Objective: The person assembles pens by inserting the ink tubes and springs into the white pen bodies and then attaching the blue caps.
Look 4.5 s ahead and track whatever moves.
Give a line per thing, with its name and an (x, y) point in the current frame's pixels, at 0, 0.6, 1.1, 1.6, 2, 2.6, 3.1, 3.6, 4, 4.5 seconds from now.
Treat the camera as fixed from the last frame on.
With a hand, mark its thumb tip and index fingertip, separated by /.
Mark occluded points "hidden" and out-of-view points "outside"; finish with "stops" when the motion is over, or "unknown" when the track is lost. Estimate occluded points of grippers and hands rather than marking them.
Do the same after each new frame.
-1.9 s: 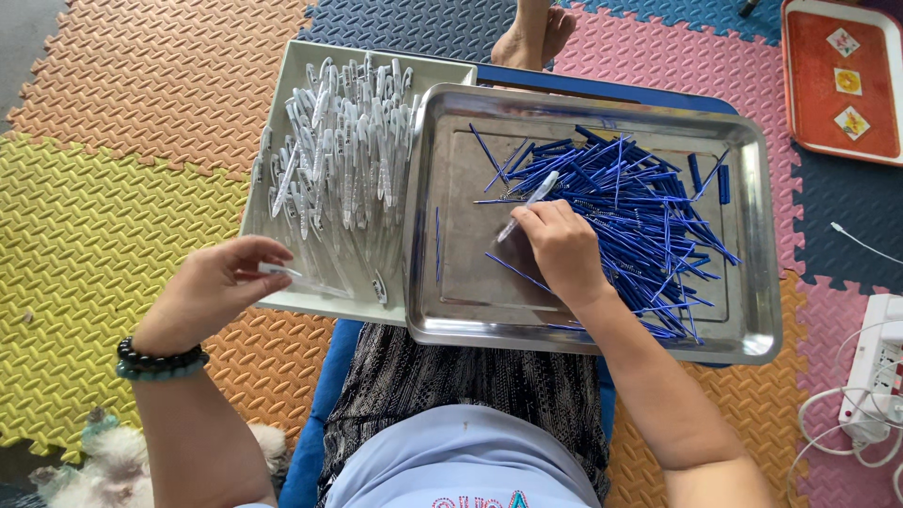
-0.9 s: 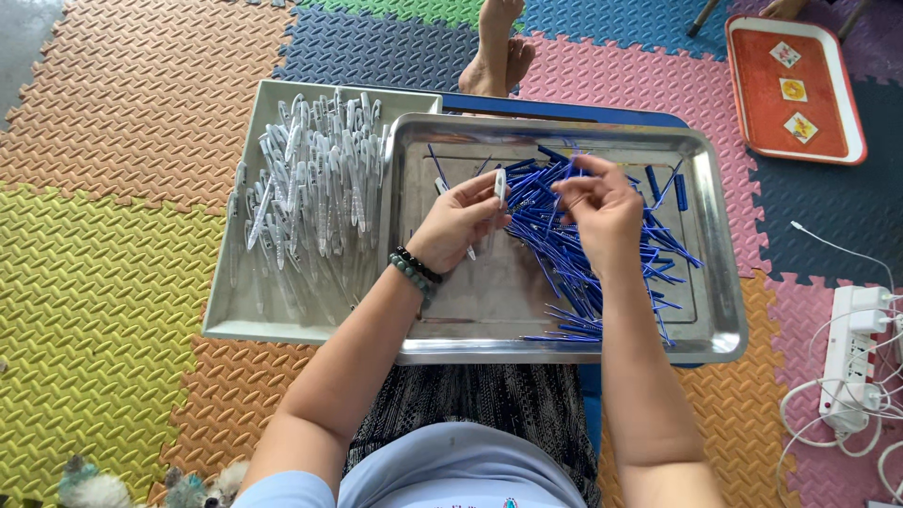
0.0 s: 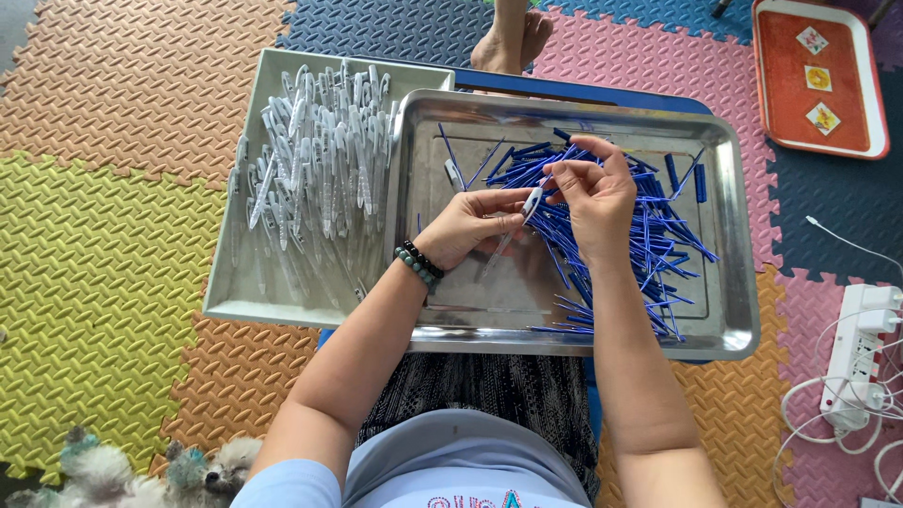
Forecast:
white translucent pen body: (515, 226) (511, 235) (506, 180) (510, 186) (514, 205) (517, 206) (518, 207) (510, 217) (510, 215) (501, 195)
blue ink tube: (556, 167) (523, 226) (515, 181) (609, 164) (606, 172) (605, 176) (598, 167) (679, 138) (639, 161) (628, 181)
left hand: (528, 221)/(531, 190) (529, 227)/(532, 201) (480, 175)/(513, 152) (521, 198)/(529, 180) (524, 214)/(537, 191) (524, 216)/(537, 193) (525, 215)/(539, 187) (527, 208)/(533, 190) (510, 219)/(524, 208) (508, 206)/(512, 196)
right hand: (557, 162)/(576, 138) (541, 189)/(542, 195) (557, 179)/(556, 188) (678, 144)/(676, 153) (678, 146)/(681, 158) (673, 149)/(676, 158) (634, 145)/(651, 138) (658, 141)/(659, 137) (624, 163)/(625, 162) (610, 177)/(613, 177)

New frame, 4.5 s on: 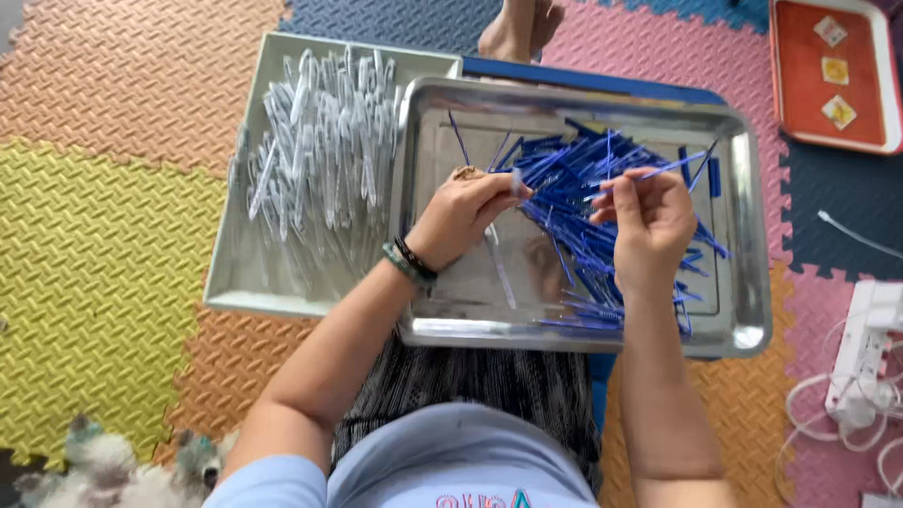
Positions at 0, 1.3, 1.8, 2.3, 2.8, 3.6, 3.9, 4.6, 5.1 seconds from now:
white translucent pen body: (511, 188) (511, 261) stops
white translucent pen body: (499, 265) (520, 159) (523, 203) (517, 210) (501, 211) (508, 203) (514, 244) (525, 222) (536, 212)
left hand: (518, 200)/(522, 190) (496, 180)/(505, 168) (518, 210)/(521, 195) (503, 226)/(504, 210) (497, 223)/(493, 208) (466, 225)/(460, 188) (421, 208)/(433, 192) (467, 226)/(480, 211) (496, 242)/(501, 220)
right hand: (626, 171)/(629, 171) (549, 226)/(558, 206) (564, 183)/(560, 171) (565, 176)/(548, 165) (551, 182)/(539, 173) (554, 191)/(547, 185) (561, 212)/(548, 216) (580, 185)/(569, 196) (586, 178)/(570, 176)

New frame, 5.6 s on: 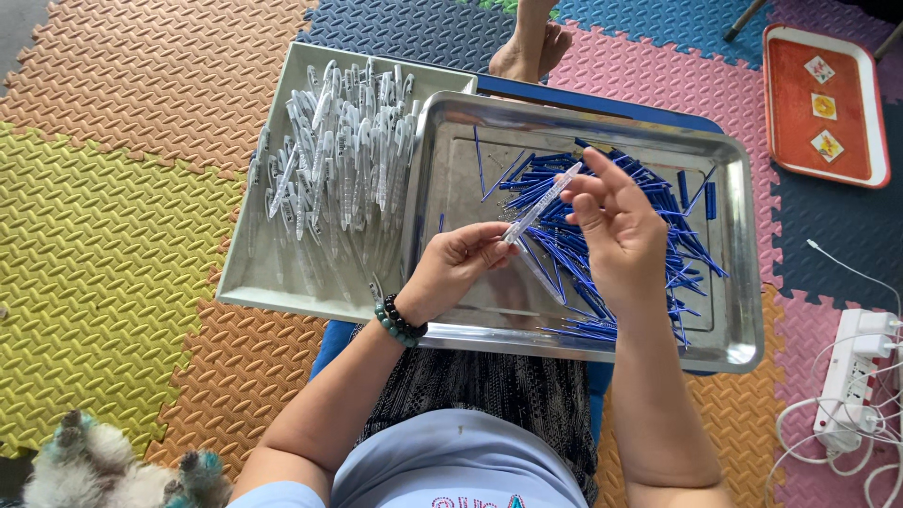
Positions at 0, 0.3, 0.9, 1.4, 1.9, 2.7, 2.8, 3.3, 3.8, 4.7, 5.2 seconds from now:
white translucent pen body: (539, 206) (552, 226) (526, 257) (549, 276) (523, 257) (569, 48) (599, 23) (598, 37) (596, 57) (545, 147) (589, 31)
left hand: (509, 246)/(517, 228) (488, 241)/(499, 212) (460, 229)/(480, 213) (466, 235)/(485, 219) (467, 235)/(484, 221) (470, 240)/(486, 229) (469, 242)/(485, 230) (470, 246)/(486, 233) (472, 250)/(484, 237) (486, 191)/(490, 179) (473, 194)/(467, 160)
right hand: (581, 199)/(591, 153) (549, 226)/(559, 215) (518, 256)/(516, 250) (519, 260)/(519, 251) (509, 263)/(512, 254) (552, 41)/(554, 42) (558, 37)/(562, 37) (565, 54)/(572, 58) (552, 72)/(562, 75) (503, 180)/(500, 156) (589, 26)/(592, 30)

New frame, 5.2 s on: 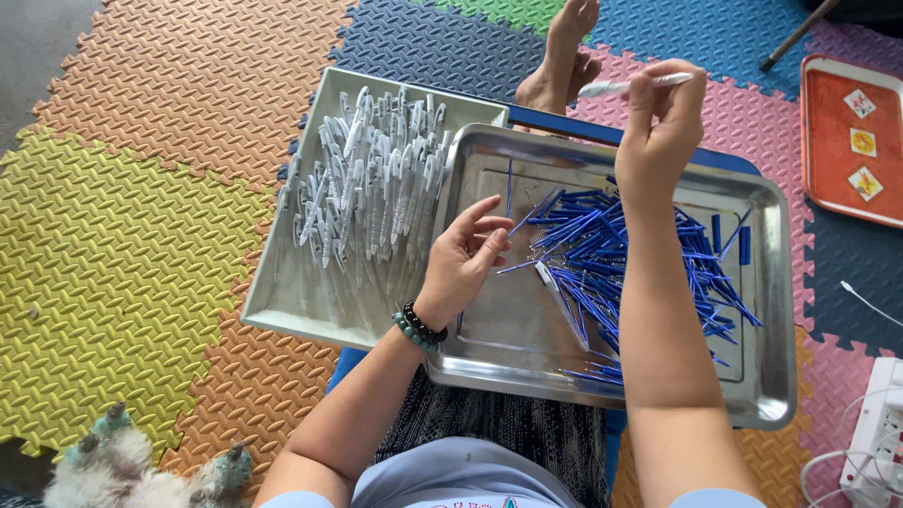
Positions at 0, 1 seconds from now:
white translucent pen body: (635, 83) (586, 92)
left hand: (504, 235)/(499, 199) (470, 219)/(472, 192)
right hand: (636, 79)/(638, 82) (593, 68)/(602, 75)

